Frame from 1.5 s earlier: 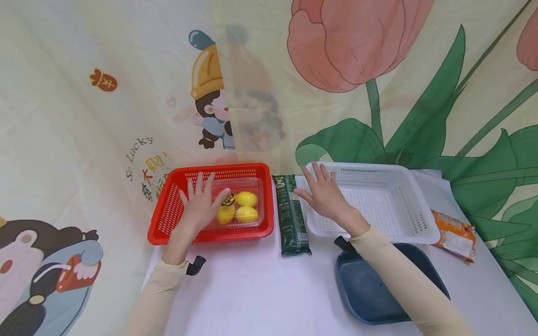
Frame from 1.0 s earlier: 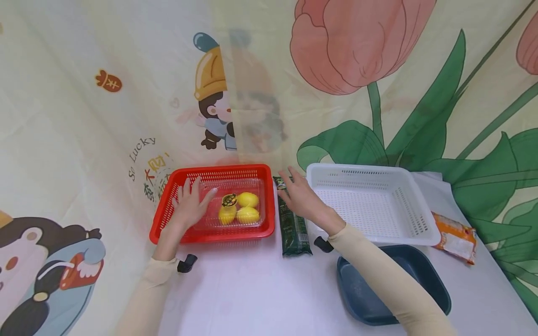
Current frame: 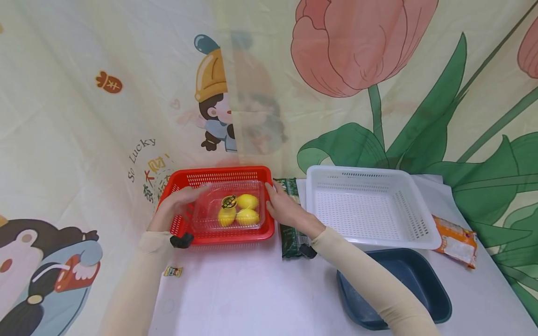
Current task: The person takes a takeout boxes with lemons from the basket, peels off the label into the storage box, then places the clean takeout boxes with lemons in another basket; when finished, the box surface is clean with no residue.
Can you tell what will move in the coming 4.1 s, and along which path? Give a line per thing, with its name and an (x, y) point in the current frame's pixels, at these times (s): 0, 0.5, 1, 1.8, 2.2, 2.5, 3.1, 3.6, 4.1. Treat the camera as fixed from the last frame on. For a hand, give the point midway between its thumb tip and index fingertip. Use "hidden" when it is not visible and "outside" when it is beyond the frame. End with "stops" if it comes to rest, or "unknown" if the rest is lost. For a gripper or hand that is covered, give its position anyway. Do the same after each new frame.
clear plastic takeout box with lemons: (229, 206) (229, 206) (229, 205) (224, 203) (217, 200) (214, 207) (214, 237) (217, 273) (218, 294)
round dark and yellow label sticker: (229, 202) (229, 202) (229, 201) (224, 200) (217, 195) (214, 202) (211, 235) (215, 272) (217, 294)
left hand: (205, 189) (204, 191) (208, 193) (203, 186) (195, 183) (191, 185) (185, 207) (183, 237) (180, 265)

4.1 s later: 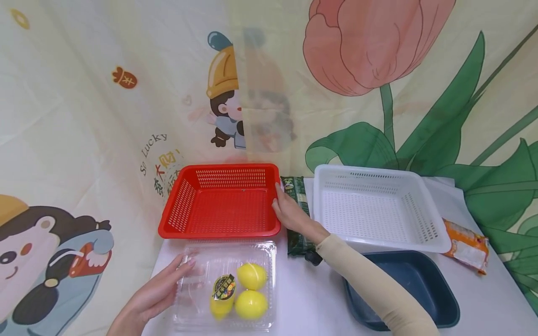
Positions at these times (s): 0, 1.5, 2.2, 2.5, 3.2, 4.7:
round dark and yellow label sticker: (224, 287) (229, 280) (229, 280) (228, 281) (229, 282) (289, 237)
left hand: (188, 257) (202, 254) stops
right hand: (272, 191) (252, 199) (225, 285) (224, 284) (227, 285) (287, 241)

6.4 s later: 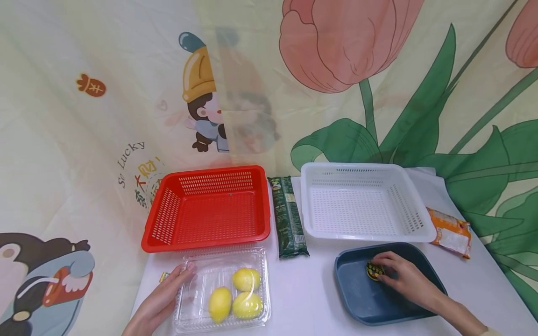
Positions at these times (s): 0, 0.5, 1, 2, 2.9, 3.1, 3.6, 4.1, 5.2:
clear plastic takeout box with lemons: (223, 289) (223, 289) (223, 289) (223, 289) (223, 290) (223, 289) (223, 291) (223, 292) (248, 261)
left hand: (189, 266) (190, 265) (190, 266) (190, 267) (188, 265) (190, 265) (192, 266) (190, 267) (213, 231)
right hand: (375, 273) (374, 276) (375, 277) (381, 222) (409, 193) stops

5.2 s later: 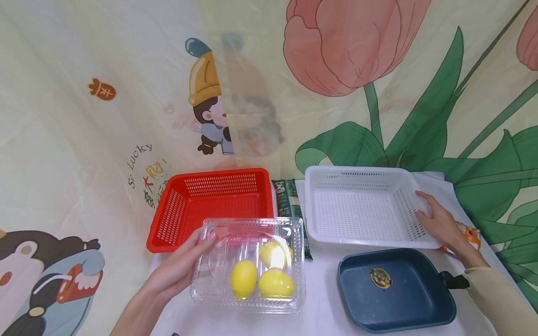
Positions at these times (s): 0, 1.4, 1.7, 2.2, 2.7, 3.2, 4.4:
clear plastic takeout box with lemons: (250, 263) (355, 193) (364, 189) (368, 191) (367, 195) (366, 200) (361, 204)
left hand: (216, 232) (317, 163) (327, 164) (331, 169) (330, 174) (331, 179) (332, 182)

